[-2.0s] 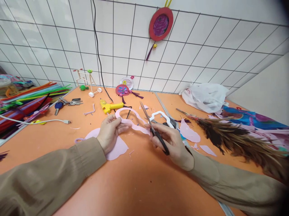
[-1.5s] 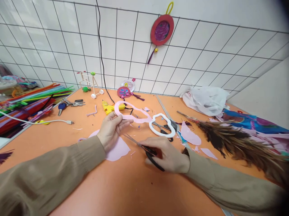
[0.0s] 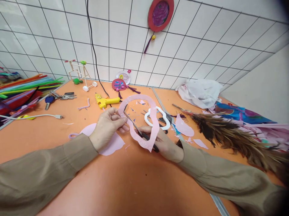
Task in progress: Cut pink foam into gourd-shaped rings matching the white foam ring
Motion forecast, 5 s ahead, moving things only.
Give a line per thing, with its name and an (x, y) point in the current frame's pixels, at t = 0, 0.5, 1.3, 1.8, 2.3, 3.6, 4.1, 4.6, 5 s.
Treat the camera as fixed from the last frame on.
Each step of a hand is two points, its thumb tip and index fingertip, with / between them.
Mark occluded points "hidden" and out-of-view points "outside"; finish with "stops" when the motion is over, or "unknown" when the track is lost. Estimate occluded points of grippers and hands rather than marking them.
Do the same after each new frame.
pink gourd-shaped foam ring: (134, 134) (134, 131) (137, 128) (137, 141) (140, 142) (142, 128) (143, 129) (142, 130) (141, 132)
left hand: (130, 118)/(125, 116) (130, 116)/(126, 122) (126, 117)/(126, 120) (134, 124)/(129, 127) (130, 121)/(129, 124) (129, 121)/(127, 122) (131, 122)/(126, 122) (131, 121)/(127, 125) (132, 121)/(126, 125)
right hand: (140, 142)/(135, 140) (141, 141)/(144, 141) (138, 140)/(150, 140) (137, 138)/(143, 142) (136, 140)/(148, 141) (141, 139)/(134, 138) (142, 140)/(137, 140) (141, 141)/(135, 140) (141, 140)/(135, 140)

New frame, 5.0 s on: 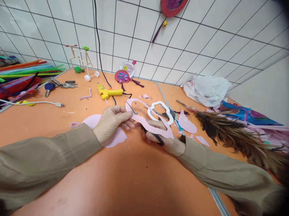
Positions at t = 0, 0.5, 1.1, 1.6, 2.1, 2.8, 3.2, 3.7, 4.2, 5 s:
right hand: (145, 132)/(138, 132) (143, 132)/(144, 139) (146, 130)/(146, 138) (142, 133)/(149, 138) (142, 132)/(150, 138) (139, 135)/(135, 130) (138, 135)/(136, 131) (139, 136)/(137, 130) (139, 136)/(138, 131) (145, 135)/(134, 131)

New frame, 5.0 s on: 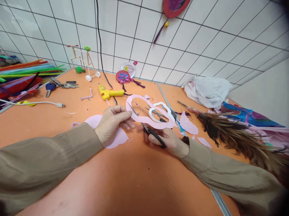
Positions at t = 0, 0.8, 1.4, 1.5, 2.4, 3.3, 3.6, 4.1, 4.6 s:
pink gourd-shaped foam ring: (149, 122) (153, 126) (153, 125) (154, 126) (153, 122) (152, 118) stops
left hand: (135, 112)/(130, 117) (139, 117)/(133, 121) (140, 115)/(134, 120) (138, 114)/(133, 118) (139, 116)/(133, 120) (142, 118)/(138, 122) stops
right hand: (148, 136)/(136, 132) (146, 135)/(140, 134) (144, 137)/(143, 133) (145, 137)/(145, 134) (144, 137)/(141, 129) (145, 137)/(145, 134) (146, 137)/(147, 136) (145, 137)/(143, 134) (145, 137)/(144, 135)

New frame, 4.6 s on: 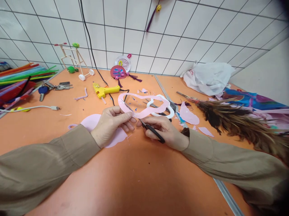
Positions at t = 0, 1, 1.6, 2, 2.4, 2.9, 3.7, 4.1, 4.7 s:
pink gourd-shaped foam ring: (146, 112) (149, 117) (149, 119) (149, 119) stops
left hand: (136, 114)/(134, 119) (134, 116)/(130, 122) (135, 116)/(129, 121) (134, 113)/(128, 119) (134, 113)/(128, 118) (135, 113)/(128, 118) (135, 115)/(131, 121) (136, 115)/(133, 121) (135, 112)/(131, 119)
right hand: (142, 133)/(141, 130) (150, 134)/(138, 130) (146, 139)/(137, 129) (144, 136)/(138, 129) (142, 138)/(137, 128) (141, 137)/(137, 128) (143, 139)/(137, 130) (142, 138)/(135, 127) (140, 136)/(138, 130)

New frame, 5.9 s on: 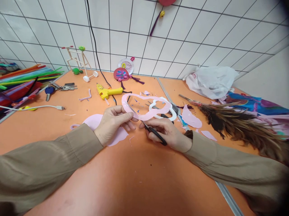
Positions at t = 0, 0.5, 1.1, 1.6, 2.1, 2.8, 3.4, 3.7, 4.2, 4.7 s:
pink gourd-shaped foam ring: (149, 115) (145, 114) (144, 109) (114, 81) (139, 101) (133, 100) (130, 95) (142, 109) (140, 107) (141, 101)
black-handled scissors: (148, 127) (147, 127) (144, 123) (143, 120) (156, 127) (140, 149) (146, 138) (141, 158) (141, 153) (155, 133)
left hand: (136, 113)/(135, 118) (138, 115)/(135, 117) (135, 109)/(133, 111) (114, 82)/(111, 84) (129, 93)/(124, 92) (124, 93)/(122, 92) (122, 83)/(120, 81) (133, 94)/(130, 94) (132, 92)/(129, 95) (136, 98)/(133, 94)
right hand: (143, 137)/(141, 132) (144, 137)/(141, 131) (141, 135)/(138, 123) (142, 128)/(138, 120) (148, 142)/(145, 127) (152, 155)/(131, 157) (145, 157)/(135, 140) (148, 182)/(135, 165) (146, 178)/(132, 159) (157, 154)/(142, 135)

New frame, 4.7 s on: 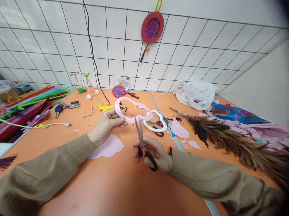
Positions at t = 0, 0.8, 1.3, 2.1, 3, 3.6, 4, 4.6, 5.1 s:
pink gourd-shaped foam ring: (132, 120) (142, 138) (145, 145) (136, 134) (134, 139) (132, 145) (131, 142) (132, 125) (135, 123)
black-handled scissors: (143, 146) (157, 115) (148, 118) (152, 108) (159, 106) (150, 117) stops
left hand: (128, 118)/(126, 114) (128, 131)/(132, 136) (133, 143)/(133, 146) (134, 121)/(133, 125) (133, 126)/(131, 129) (132, 130)/(131, 134) (125, 110)/(130, 127) (130, 126)/(127, 132) (127, 116)/(130, 129)
right hand: (143, 162)/(134, 147) (153, 118)/(149, 119) (144, 123)/(145, 119) (147, 115)/(146, 109) (156, 111)/(152, 107) (144, 128)/(146, 117) stops

